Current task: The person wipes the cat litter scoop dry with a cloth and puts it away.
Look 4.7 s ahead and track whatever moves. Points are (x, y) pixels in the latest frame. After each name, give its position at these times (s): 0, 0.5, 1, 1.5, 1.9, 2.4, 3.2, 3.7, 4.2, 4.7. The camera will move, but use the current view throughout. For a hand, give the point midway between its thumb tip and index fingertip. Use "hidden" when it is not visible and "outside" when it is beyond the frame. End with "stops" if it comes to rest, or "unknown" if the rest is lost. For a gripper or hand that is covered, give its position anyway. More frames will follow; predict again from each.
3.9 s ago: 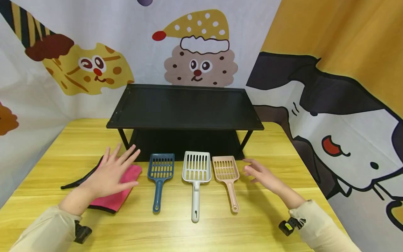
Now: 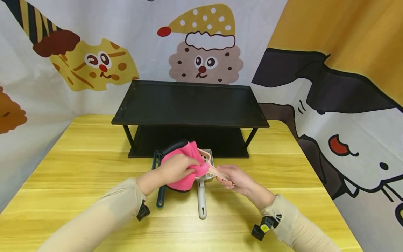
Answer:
pink cloth with black edging: (184, 164) (178, 153) (165, 149) (180, 160) (177, 158) (158, 161) (167, 166) (160, 161) (168, 155) (172, 145)
peach litter scoop: (207, 166) (204, 160) (204, 159) (201, 169) (198, 165) (200, 169) (198, 158) (201, 158) (197, 155) (195, 164)
left hand: (200, 171) (191, 160) (180, 152) (195, 161) (187, 158) (172, 148) (178, 151) (170, 143) (177, 139) (182, 135)
right hand: (217, 172) (219, 169) (219, 168) (210, 170) (210, 170) (219, 176) (208, 168) (215, 171) (217, 165) (216, 166)

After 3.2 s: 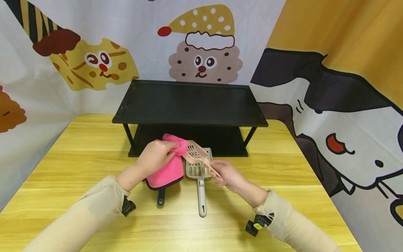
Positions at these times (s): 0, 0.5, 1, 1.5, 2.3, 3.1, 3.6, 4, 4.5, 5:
pink cloth with black edging: (167, 164) (161, 159) (169, 154) (173, 144) (176, 151) (171, 159) (158, 151) (140, 149) (126, 150) (122, 151)
peach litter scoop: (198, 156) (201, 157) (197, 154) (196, 163) (194, 166) (211, 157) (229, 128) (237, 113) stops
left hand: (178, 150) (171, 142) (178, 137) (182, 133) (187, 145) (181, 146) (160, 138) (139, 134) (125, 134) (120, 137)
right hand: (209, 166) (215, 170) (217, 164) (216, 164) (215, 166) (232, 158) (252, 140) (256, 127) (253, 122) (258, 132)

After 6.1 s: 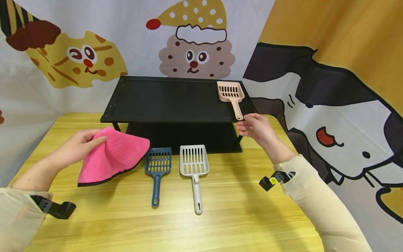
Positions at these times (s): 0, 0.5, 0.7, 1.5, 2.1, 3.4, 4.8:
pink cloth with black edging: (113, 155) (116, 154) (117, 155) (116, 157) (117, 156) (177, 158) (164, 147)
white litter scoop: (195, 170) (195, 170) (195, 170) (193, 170) (196, 164) (207, 159) (198, 159)
left hand: (109, 139) (113, 139) (115, 141) (113, 143) (116, 141) (195, 164) (185, 143)
right hand: (246, 116) (232, 145) (219, 163) (197, 192) (209, 177) (218, 166) (216, 165)

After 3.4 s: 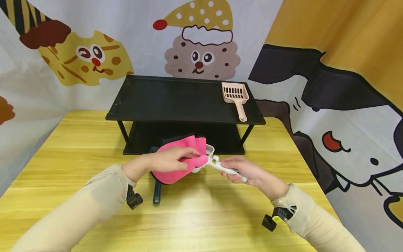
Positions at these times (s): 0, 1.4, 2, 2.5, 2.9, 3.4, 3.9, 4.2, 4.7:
pink cloth with black edging: (179, 157) (166, 146) (171, 150) (158, 148) (148, 155) (163, 165) (159, 154) (162, 149) (162, 149)
white litter scoop: (207, 158) (199, 158) (194, 162) (191, 162) (198, 162) (201, 152) (201, 152) (205, 158) (201, 156)
left hand: (197, 164) (188, 143) (197, 150) (185, 150) (168, 140) (184, 150) (176, 137) (175, 134) (176, 132)
right hand: (220, 167) (218, 166) (209, 166) (208, 169) (218, 173) (215, 164) (219, 166) (229, 170) (225, 169)

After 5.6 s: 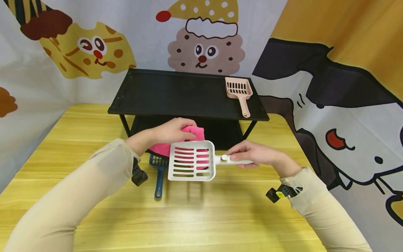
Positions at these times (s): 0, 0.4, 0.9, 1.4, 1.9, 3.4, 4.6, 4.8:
pink cloth with black edging: (177, 142) (177, 143) (184, 152) (175, 151) (169, 149) (122, 140) (117, 143) (117, 143)
white litter scoop: (201, 161) (205, 163) (198, 164) (205, 158) (214, 152) (208, 101) (210, 92) (210, 93)
left hand: (197, 137) (188, 131) (195, 144) (190, 141) (182, 136) (116, 124) (113, 126) (113, 126)
right hand: (228, 161) (232, 164) (222, 164) (231, 160) (239, 157) (224, 122) (217, 119) (217, 120)

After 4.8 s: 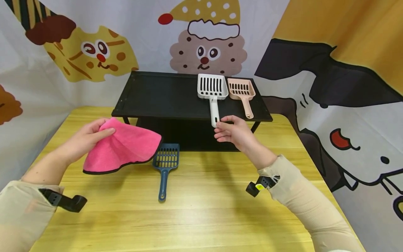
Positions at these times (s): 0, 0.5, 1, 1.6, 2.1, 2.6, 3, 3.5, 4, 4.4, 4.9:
pink cloth with black edging: (121, 146) (119, 147) (113, 146) (110, 149) (108, 150) (106, 150) (109, 149) (116, 148) (140, 149) (165, 157) (170, 157)
dark blue litter scoop: (165, 165) (165, 165) (165, 165) (165, 165) (165, 165) (167, 163) (173, 163) (183, 165) (184, 166) (185, 164) (192, 160)
left hand: (117, 129) (114, 131) (107, 130) (105, 132) (103, 135) (102, 134) (106, 134) (113, 132) (144, 138) (180, 161) (181, 168)
right hand: (220, 122) (221, 119) (202, 142) (175, 169) (169, 174) (170, 172) (179, 170) (194, 170) (196, 172) (195, 167) (204, 163)

